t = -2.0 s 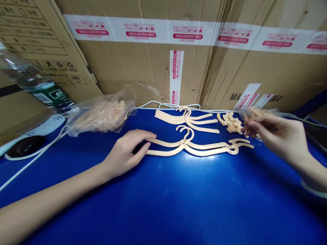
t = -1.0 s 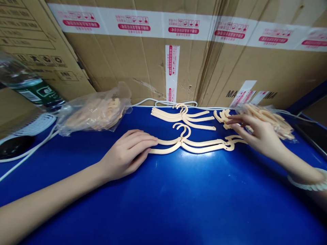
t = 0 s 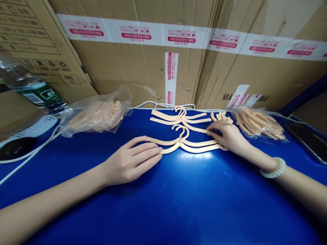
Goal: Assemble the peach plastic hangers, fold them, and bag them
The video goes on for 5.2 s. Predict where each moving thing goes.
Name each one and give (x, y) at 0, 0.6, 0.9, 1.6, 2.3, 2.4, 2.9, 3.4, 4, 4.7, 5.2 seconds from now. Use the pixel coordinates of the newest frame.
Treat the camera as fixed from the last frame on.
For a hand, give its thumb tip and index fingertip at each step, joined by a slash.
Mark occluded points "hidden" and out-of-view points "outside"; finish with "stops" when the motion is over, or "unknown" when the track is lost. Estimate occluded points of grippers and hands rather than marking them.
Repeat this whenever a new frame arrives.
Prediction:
peach plastic hanger: (182, 122) (188, 120) (194, 115) (180, 127) (177, 137) (178, 137) (176, 135) (174, 132) (178, 140) (180, 141) (177, 135)
small peach plastic clip: hidden hidden hidden hidden hidden (232, 125) (237, 120) (238, 117) (231, 131) (232, 130) (240, 125)
left hand: (153, 160)/(162, 159) (153, 157)/(161, 158) (148, 150)/(157, 150) (151, 144)/(158, 132) (150, 145)/(158, 143) (150, 146)/(159, 143) (149, 145)/(158, 142) (148, 143)/(157, 140) (148, 145)/(158, 142) (149, 147)/(159, 143) (152, 149)/(157, 141)
right hand: (208, 132)/(206, 132) (216, 133)/(223, 132) (222, 129)/(232, 130) (215, 147)/(224, 144) (230, 128)/(226, 123) (227, 130)/(221, 125) (237, 119)/(233, 117) (226, 130)/(225, 127) (219, 141)/(218, 144) (218, 142)/(221, 144) (226, 130)/(224, 132)

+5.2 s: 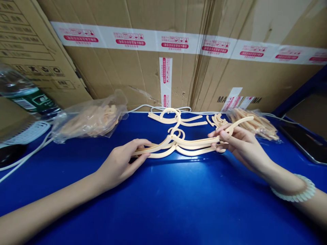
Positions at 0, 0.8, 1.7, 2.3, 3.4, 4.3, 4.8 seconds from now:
peach plastic hanger: (171, 138) (174, 151) (179, 148) stops
small peach plastic clip: (233, 127) (227, 150) (226, 146) (226, 145) (224, 147) (229, 150) (229, 150)
left hand: (147, 152)/(152, 144) (147, 158)/(149, 161) (146, 156)/(156, 154) (146, 156)/(155, 154) (144, 150)/(150, 150) (145, 154)/(154, 151) (146, 154)/(153, 152)
right hand: (220, 132)/(218, 134) (229, 150)/(229, 149) (226, 144)/(228, 144) (226, 142)/(230, 142) (226, 144)/(228, 145) (226, 128)/(231, 130) (233, 118)/(235, 126)

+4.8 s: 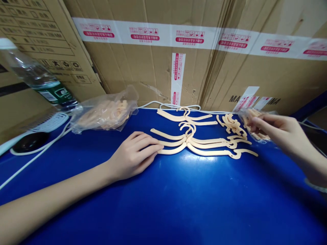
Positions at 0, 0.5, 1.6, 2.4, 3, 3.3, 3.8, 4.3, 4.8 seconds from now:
peach plastic hanger: (185, 119) (185, 119) (185, 119) (187, 120) (190, 130) (186, 141) (183, 137) (179, 135) (179, 139)
small peach plastic clip: hidden hidden hidden hidden hidden hidden (236, 124) (240, 131) (245, 137)
left hand: (155, 151)/(163, 149) (155, 151)/(163, 149) (155, 148)/(163, 146) (171, 119)/(173, 118) (162, 147)/(171, 143) (161, 156)/(171, 152) (157, 153)/(165, 149) (155, 149)/(161, 145) (156, 149)/(162, 145)
right hand: (249, 119)/(250, 128) (248, 122)/(252, 126) (247, 122)/(269, 136) (213, 125)/(211, 125) (232, 136)/(228, 134) (234, 129)/(227, 128) (232, 126)/(226, 124) (241, 129)/(238, 127) (227, 142)/(225, 143)

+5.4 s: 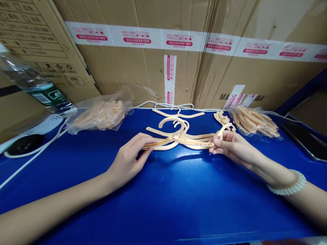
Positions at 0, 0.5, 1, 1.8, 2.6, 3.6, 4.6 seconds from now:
peach plastic hanger: (175, 137) (172, 129) (178, 137) (178, 143) (179, 139) stops
small peach plastic clip: (223, 131) (232, 127) (237, 134) (224, 145) (225, 141) (225, 143) (228, 144)
left hand: (152, 146)/(159, 143) (153, 147)/(160, 142) (151, 149)/(160, 146) (152, 152)/(158, 152) (155, 152)/(159, 144) (155, 152)/(158, 144) (149, 144)/(152, 140)
right hand: (213, 141)/(215, 143) (216, 133)/(217, 135) (241, 132)/(237, 131) (224, 145)/(226, 143) (227, 139)/(229, 139) (228, 144)/(233, 145) (229, 127)/(235, 137)

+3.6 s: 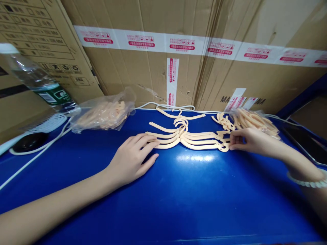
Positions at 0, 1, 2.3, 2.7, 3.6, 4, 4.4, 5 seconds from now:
peach plastic hanger: (180, 116) (180, 116) (182, 116) (185, 111) (180, 137) (180, 136) (177, 133) (177, 134)
small peach plastic clip: hidden hidden hidden hidden hidden (229, 119) (231, 123) (231, 126)
left hand: (156, 153)/(160, 144) (151, 144)/(154, 141) (171, 119)/(173, 114) (168, 116)/(168, 116) (161, 149)/(167, 146) (160, 148)/(166, 144) (157, 144)/(164, 140) (157, 143)/(162, 139)
right hand: (228, 147)/(234, 147) (230, 129)/(235, 140) (197, 118)/(199, 118) (209, 117)/(209, 117) (224, 125)/(221, 120) (226, 117)/(223, 118) (234, 116)/(231, 117) (219, 132)/(221, 137)

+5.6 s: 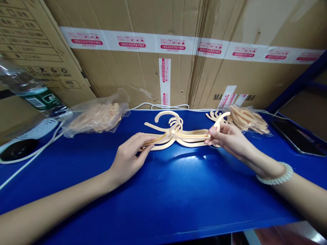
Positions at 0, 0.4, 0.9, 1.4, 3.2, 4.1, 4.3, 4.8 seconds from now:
peach plastic hanger: (173, 133) (168, 125) (179, 148) (178, 145) (180, 142) stops
small peach plastic clip: (220, 121) (229, 116) (226, 144) (222, 144) (225, 142) stops
black computer mouse: (19, 150) (19, 150) (19, 150) (19, 150) (5, 149) outside outside outside
white charging cable: (24, 167) (24, 167) (24, 167) (24, 167) (6, 226) (21, 233) (18, 238) outside
left hand: (153, 144)/(160, 140) (153, 143)/(158, 137) (156, 154)/(156, 157) (151, 154)/(152, 156) (23, 148)/(27, 141) outside outside outside
right hand: (209, 130)/(211, 134) (221, 116)/(218, 119) (230, 142)/(229, 140) (224, 141)/(227, 139) outside outside outside outside

